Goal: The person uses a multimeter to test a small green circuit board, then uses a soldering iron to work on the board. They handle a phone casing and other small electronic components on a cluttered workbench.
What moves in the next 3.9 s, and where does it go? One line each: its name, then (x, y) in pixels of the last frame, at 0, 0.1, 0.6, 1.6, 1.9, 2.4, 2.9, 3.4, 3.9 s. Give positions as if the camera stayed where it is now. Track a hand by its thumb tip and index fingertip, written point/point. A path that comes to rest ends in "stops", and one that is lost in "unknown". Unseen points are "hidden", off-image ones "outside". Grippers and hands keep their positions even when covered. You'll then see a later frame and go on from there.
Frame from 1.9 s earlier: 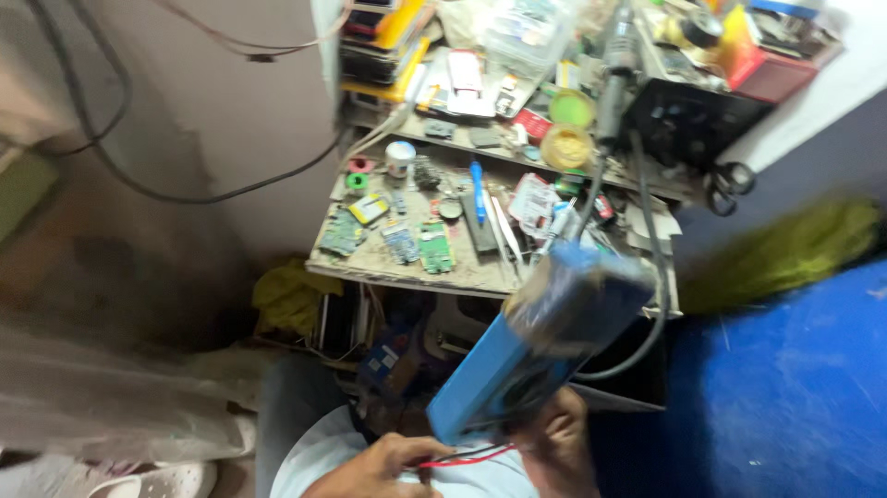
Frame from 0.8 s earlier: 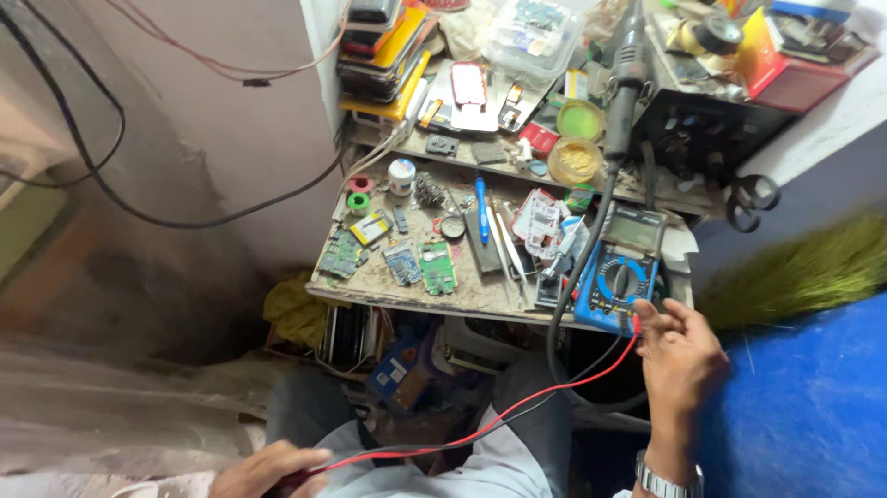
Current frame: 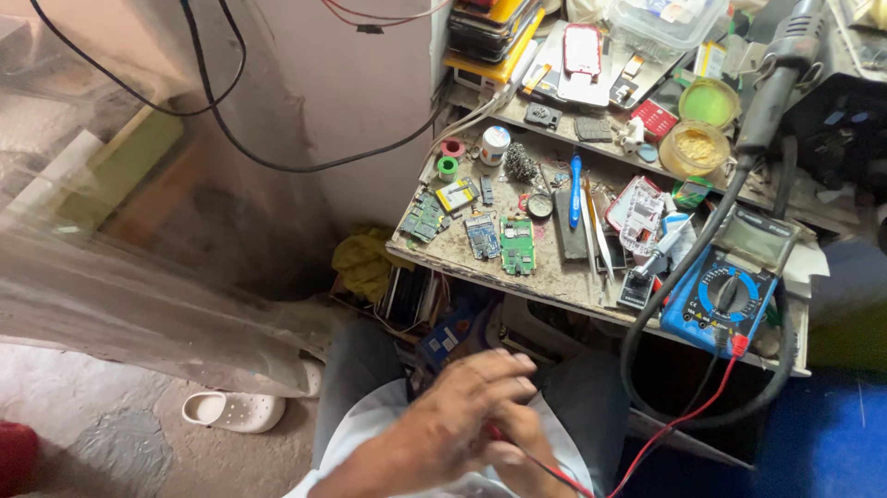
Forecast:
red multimeter probe: (491, 432) (467, 403) (483, 427) (476, 419) (474, 396) (464, 407) (467, 411) (499, 407) (489, 405)
black multimeter probe: hidden hidden hidden (574, 415) (573, 412) (562, 412) (563, 408) (579, 404) (558, 388)
left hand: (504, 457)/(517, 392) (470, 433)/(477, 367) (480, 443)/(502, 391) (486, 416)/(489, 386) (482, 420)/(486, 394) (472, 426)/(476, 406) (488, 422)/(483, 411) (462, 463)/(523, 415) (481, 423)/(488, 361)
right hand: (475, 431)/(469, 416) (506, 429)/(492, 416) (542, 465)/(524, 426) (558, 412)/(578, 409) (559, 408)/(558, 387) (539, 395)/(533, 384) (555, 398)/(536, 383) (558, 399)/(557, 384) (545, 389)/(537, 376)

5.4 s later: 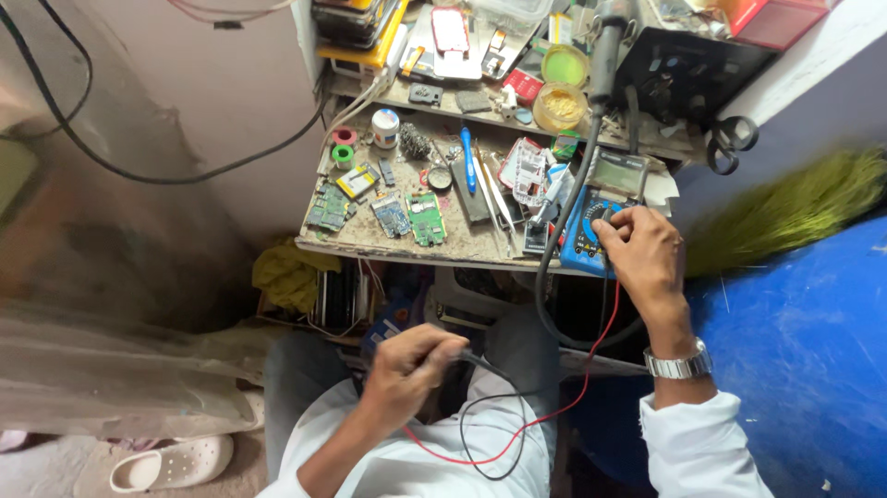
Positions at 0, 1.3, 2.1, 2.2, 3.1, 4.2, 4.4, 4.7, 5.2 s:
red multimeter probe: hidden hidden hidden hidden (428, 383) (337, 231) (366, 223) (375, 238) (380, 237)
black multimeter probe: (474, 358) hidden hidden hidden (485, 315) (536, 265) (504, 248) (477, 247) (474, 251)
left hand: (456, 346)/(462, 348) (571, 300)/(547, 304) (572, 296)/(547, 301) (572, 295)/(547, 300) (442, 349)/(430, 316) (351, 232)/(352, 223) (383, 230)/(377, 218) (394, 248)/(383, 230) (402, 247)/(388, 229)
right hand: (598, 225)/(618, 223) (610, 235)/(606, 222) (611, 235)/(603, 221) (608, 231)/(605, 214) (476, 361)/(476, 339) (542, 266)/(525, 249) (488, 240)/(484, 245) (457, 237)/(463, 248) (448, 241)/(454, 249)

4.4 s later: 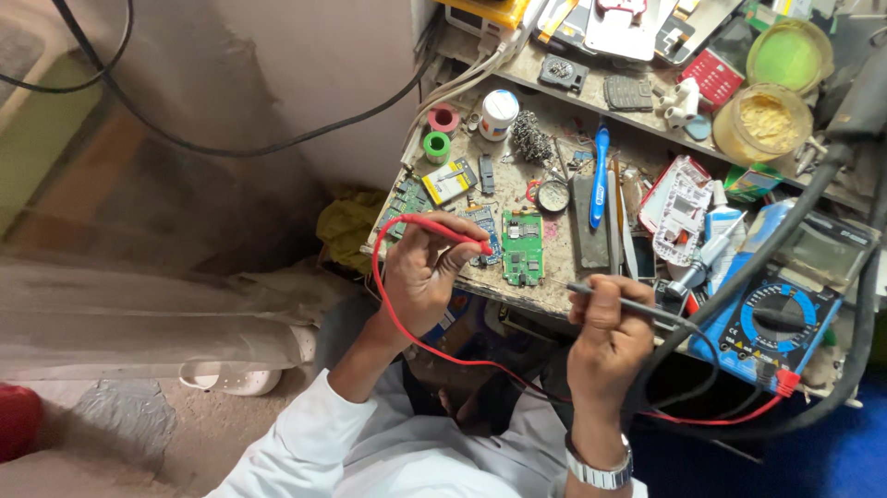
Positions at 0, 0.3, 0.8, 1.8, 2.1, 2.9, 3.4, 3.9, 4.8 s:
red multimeter probe: (455, 235) (461, 252) (469, 259) (471, 258) (470, 259) (475, 259) (475, 258) (475, 257) (468, 256)
black multimeter probe: (621, 302) (585, 290) (580, 294) (577, 292) stops
left hand: (473, 248)/(470, 232) (481, 267)/(473, 246) (492, 275)/(481, 253) stops
right hand: (603, 288)/(594, 287) (563, 272)/(565, 283) (549, 273)/(554, 281) (546, 272)/(551, 281) stops

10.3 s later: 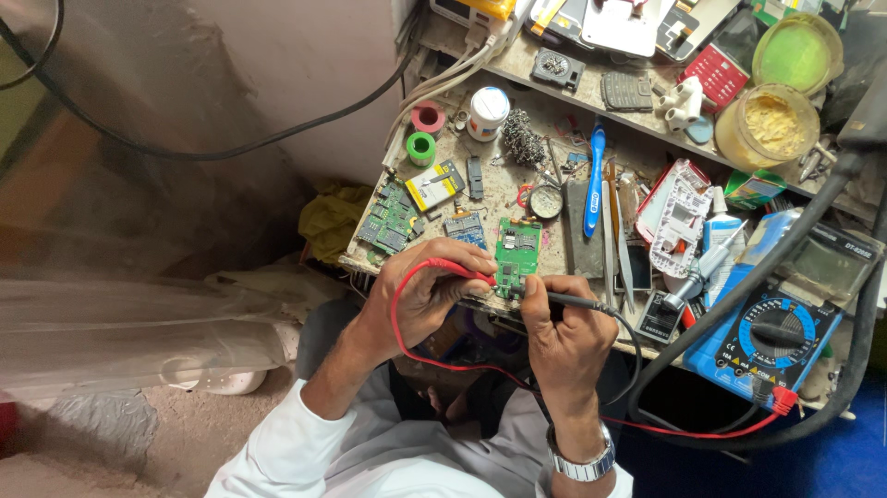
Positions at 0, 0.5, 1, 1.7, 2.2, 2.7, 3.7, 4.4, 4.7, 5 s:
red multimeter probe: (463, 270) (464, 270) (464, 270) (464, 270) (464, 268) (464, 268) (460, 266) (451, 271) (476, 379) (495, 427)
black multimeter probe: (567, 299) (568, 299) (568, 299) (568, 299) (568, 299) (568, 299) (570, 299) (583, 297) (533, 378) (518, 433)
right hand: (531, 279)/(539, 289) (533, 278)/(540, 288) (533, 278)/(540, 288) (533, 277)/(540, 287) (532, 279)/(540, 288) (532, 279)/(540, 288) (538, 278)/(542, 292) (560, 276)/(553, 289) (517, 374)/(504, 366) (508, 410)/(502, 415)

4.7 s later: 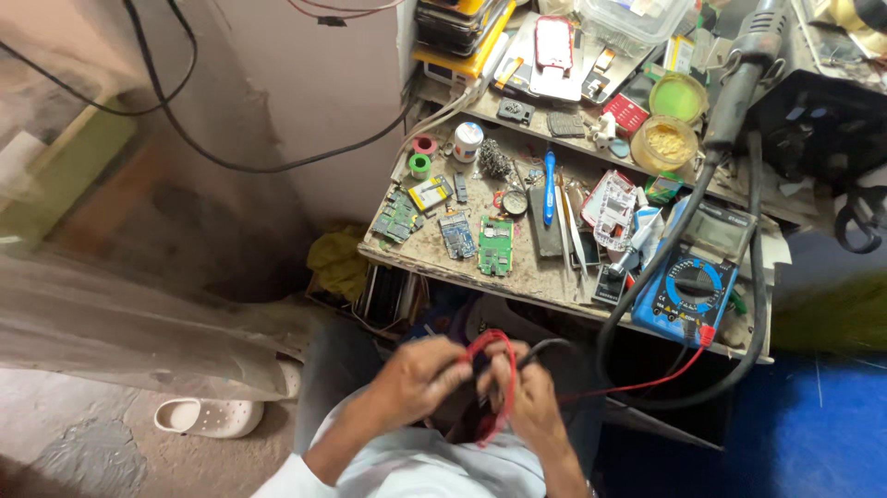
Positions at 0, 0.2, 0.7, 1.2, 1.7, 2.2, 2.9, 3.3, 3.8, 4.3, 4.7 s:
red multimeter probe: (467, 356) (487, 421) (545, 455) (533, 433) stops
black multimeter probe: (516, 362) (509, 435) (556, 462) hidden hidden hidden hidden hidden hidden hidden hidden
small green circuit board: (495, 245) (495, 245) (495, 245) (495, 245) (495, 245) (496, 248) (496, 238) (496, 233) (511, 259) (602, 337) (624, 351)
white phone casing frame: (614, 210) (614, 210) (614, 210) (614, 210) (614, 210) (614, 210) (614, 210) (619, 214) (581, 174) (559, 205) hidden
left hand: (466, 374)/(462, 362) (485, 438)/(480, 425) unknown
right hand: (502, 358)/(491, 355) (498, 412)/(494, 421) (560, 444)/(580, 451) (545, 339)/(553, 333) (484, 273)/(511, 265) (494, 273)/(513, 267) (491, 281)/(511, 274) (493, 275)/(528, 255) (511, 284)/(528, 268) (605, 365)/(618, 343) (631, 384)/(642, 361)

